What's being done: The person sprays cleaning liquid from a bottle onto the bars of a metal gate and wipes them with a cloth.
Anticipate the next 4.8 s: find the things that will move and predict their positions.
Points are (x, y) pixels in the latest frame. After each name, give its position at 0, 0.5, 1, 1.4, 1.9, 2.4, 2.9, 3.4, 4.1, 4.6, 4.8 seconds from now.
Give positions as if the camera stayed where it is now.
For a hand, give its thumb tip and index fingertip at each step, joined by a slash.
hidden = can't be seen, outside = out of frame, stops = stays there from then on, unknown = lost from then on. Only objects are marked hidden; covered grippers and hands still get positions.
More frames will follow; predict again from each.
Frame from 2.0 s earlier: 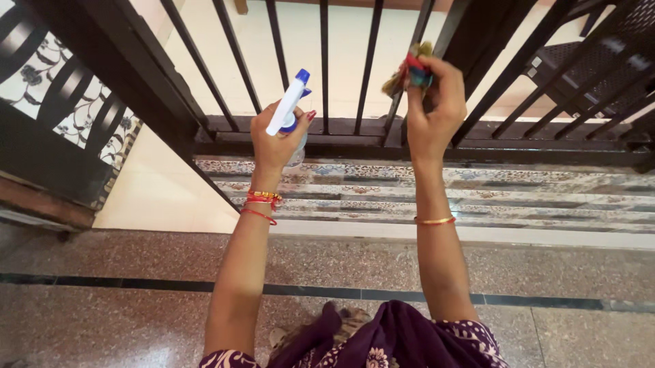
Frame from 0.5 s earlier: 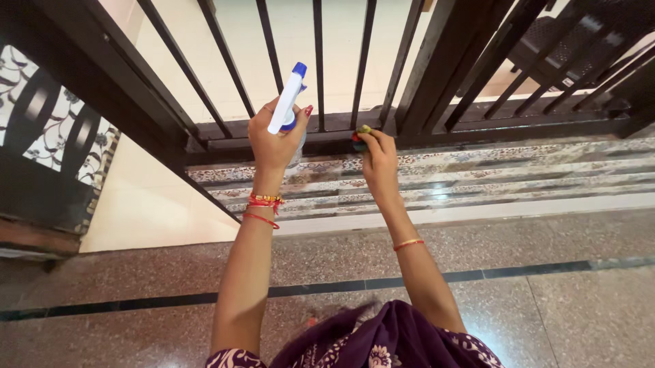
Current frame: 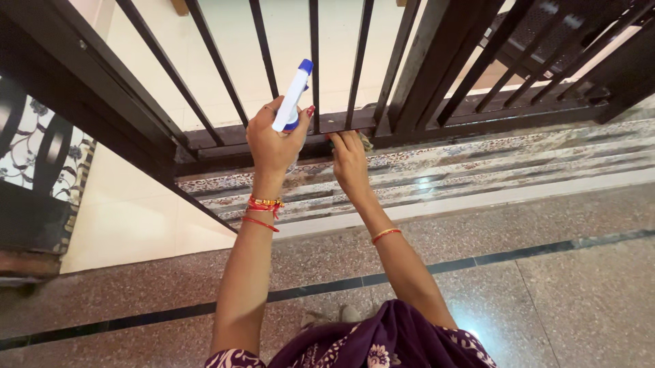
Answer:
clear spray bottle with white and blue nozzle: (291, 117) (294, 181) (313, 200) (285, 209) (278, 165) (285, 158) (288, 146) (282, 141) (287, 144) stops
multicolored cleaning cloth: (359, 143) (341, 140) (344, 142) (406, 135) (425, 164) (411, 159) (387, 20) (343, 123) (397, 86) (382, 138) (391, 131)
left hand: (306, 108)/(295, 105) (304, 167)/(297, 168) (297, 179)/(289, 148) (274, 203)/(234, 167) (283, 148)/(250, 126) (292, 143)/(280, 130) (296, 134)/(284, 115) (294, 129)/(286, 123) (302, 134)/(296, 108) (304, 134)/(305, 117) (304, 133)/(303, 112)
right hand: (336, 151)/(330, 132) (340, 141)/(332, 130) (352, 148)/(339, 136) (409, 140)/(408, 125) (426, 171)/(428, 153) (411, 165)/(411, 148) (381, 40)/(385, 14) (349, 133)/(343, 119) (390, 97)/(398, 78) (383, 151)/(381, 139) (391, 143)/(391, 126)

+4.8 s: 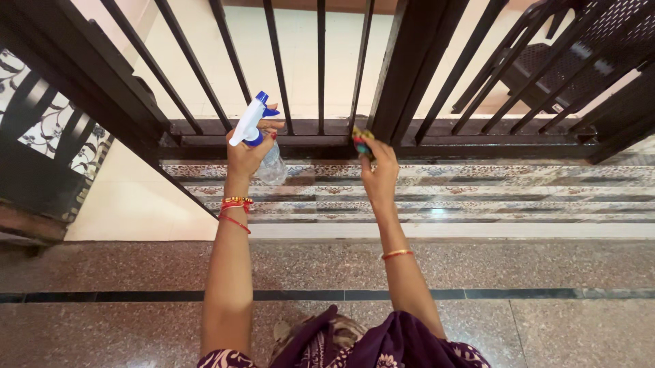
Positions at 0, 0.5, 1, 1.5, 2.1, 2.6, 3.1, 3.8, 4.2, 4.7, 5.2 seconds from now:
multicolored cleaning cloth: (362, 143) (356, 140) (372, 143) (347, 150) (357, 118) (341, 140) (313, 141) (333, 149) (306, 148) (333, 88) outside
right hand: (361, 155)/(362, 138) (356, 156)/(355, 142) (363, 156)/(370, 141) (344, 159)/(346, 148) (357, 123)/(362, 109) (337, 149)/(342, 142) (301, 158)/(282, 133) (331, 156)/(321, 137) (306, 164)/(287, 153) (341, 89)/(340, 68) (314, 3)/outside

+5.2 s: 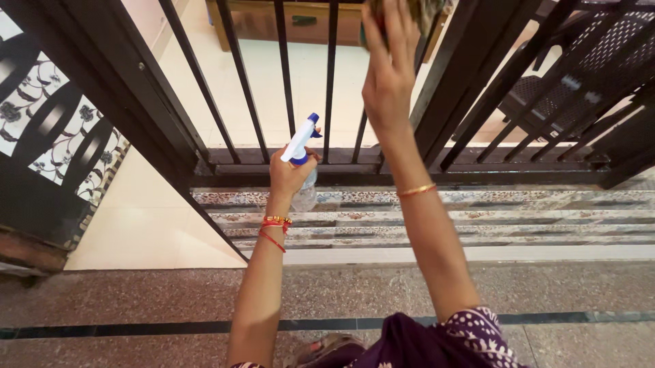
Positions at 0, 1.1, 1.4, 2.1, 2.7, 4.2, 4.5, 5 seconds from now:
clear spray bottle with white and blue nozzle: (301, 162) (301, 161) (302, 160) (312, 198) (346, 229) (426, 230) (444, 245) (447, 270)
multicolored cleaning cloth: (407, 16) (349, 81) (324, 57) (355, 159) (354, 188) (312, 198) (295, 132) (291, 48)
left hand: (314, 156)/(315, 152) (314, 157)/(313, 151) (313, 156)/(313, 149) (326, 191)/(315, 158) (359, 224)/(351, 190) (324, 208)/(322, 199) (297, 141)/(302, 126) (292, 58)/(285, 40)
right hand: (380, 46)/(368, 15) (352, 92)/(359, 65) (324, 82)/(323, 60) (356, 171)/(357, 151) (379, 202)/(391, 181) (419, 238)/(416, 181) (442, 250)/(448, 190) (447, 278)/(447, 218)

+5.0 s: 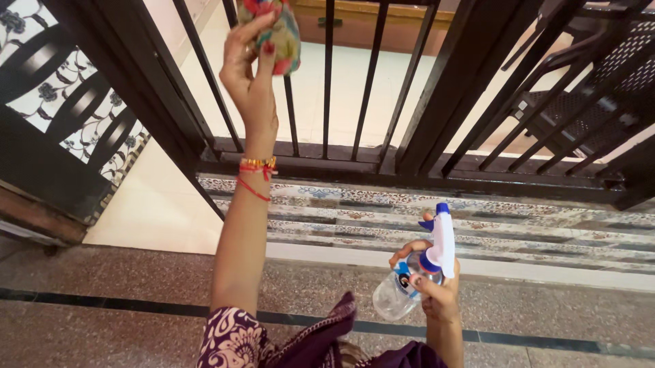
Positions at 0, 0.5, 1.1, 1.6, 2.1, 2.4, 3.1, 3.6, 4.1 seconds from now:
clear spray bottle with white and blue nozzle: (417, 270) (409, 270) (402, 277) (376, 270) (375, 273) (372, 276) (378, 283) (387, 287) (388, 274)
multicolored cleaning cloth: (274, 35) (275, 36) (278, 60) (287, 149) (246, 129) (223, 59) (270, 121) (271, 152) (281, 158)
left hand: (275, 44)/(268, 26) (286, 45)/(265, 22) (279, 74)/(268, 46) (282, 164)/(283, 147) (241, 128)/(226, 114) (212, 60)/(178, 28) (274, 128)/(272, 104) (262, 181)/(278, 148) (274, 160)/(269, 131)
right hand: (414, 277)/(425, 218) (403, 282)/(417, 224) (393, 285)/(412, 230) (366, 279)/(385, 224) (365, 282)/(386, 226) (363, 284)/(383, 228) (368, 291)/(388, 235) (378, 296)/(395, 238) (377, 282)/(392, 227)

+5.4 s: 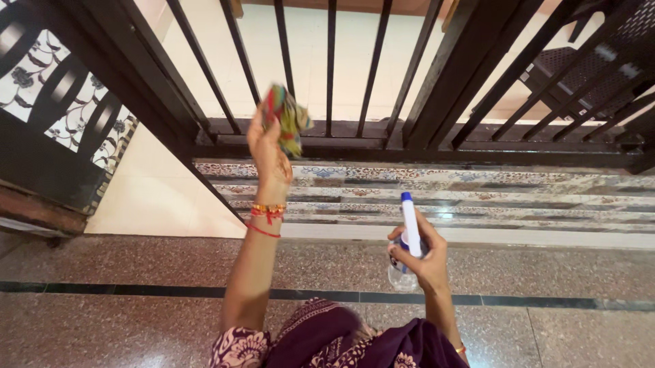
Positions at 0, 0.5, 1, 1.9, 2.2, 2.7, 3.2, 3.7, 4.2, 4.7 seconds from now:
clear spray bottle with white and blue nozzle: (407, 244) (422, 256) (418, 258) (426, 265) (431, 267) (426, 262) (417, 258) (408, 257) (405, 260) (415, 265)
multicolored cleaning cloth: (287, 119) (267, 14) (279, 69) (310, 125) (316, 126) (309, 152) (234, 157) (275, 151) (360, 155) (360, 153)
left hand: (279, 116)/(273, 94) (283, 23)/outside (283, 102)/(304, 69) (309, 139)/(306, 108) (309, 143)/(314, 115) (301, 166)/(302, 146) (236, 164)/(221, 152) (276, 164)/(267, 139) (351, 165)/(360, 139) (349, 170)/(360, 141)
right hand: (390, 248)/(407, 206) (406, 259)/(425, 216) (401, 264)/(418, 220) (410, 270)/(424, 223) (416, 272)/(430, 227) (412, 266)/(426, 222) (403, 263)/(415, 218) (393, 263)/(406, 218) (390, 267)/(404, 222) (401, 269)/(415, 226)

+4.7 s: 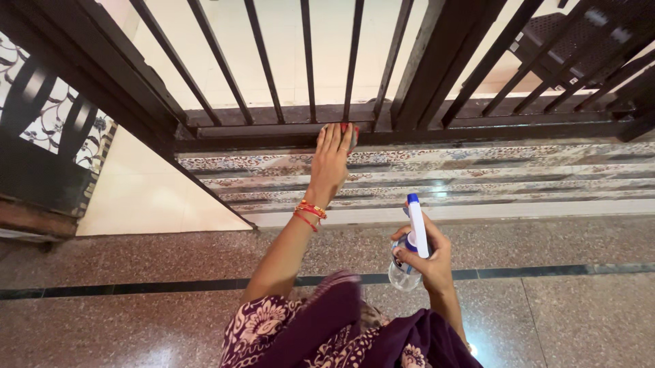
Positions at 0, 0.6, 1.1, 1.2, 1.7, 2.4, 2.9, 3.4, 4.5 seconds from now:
clear spray bottle with white and blue nozzle: (409, 245) (426, 245) (429, 244) (428, 244) (428, 245) (434, 245) (442, 244) (433, 198) (408, 138)
multicolored cleaning cloth: (349, 135) (333, 136) (307, 138) (318, 137) (353, 132) (365, 104) outside (377, 25) (342, 101)
left hand: (338, 153)/(348, 123) (327, 160)/(334, 127) (310, 144)/(303, 121) (319, 139)/(318, 115) (350, 155)/(357, 125) (349, 107)/(353, 86) (396, 8)/outside (375, 66)/(400, 27) (336, 122)/(346, 88)
right hand: (395, 251)/(408, 206) (412, 251)/(422, 209) (414, 252)/(422, 208) (413, 253)/(423, 209) (413, 252)/(425, 208) (420, 253)/(429, 208) (427, 251)/(437, 206) (419, 209)/(430, 159) (393, 141)/(404, 88)

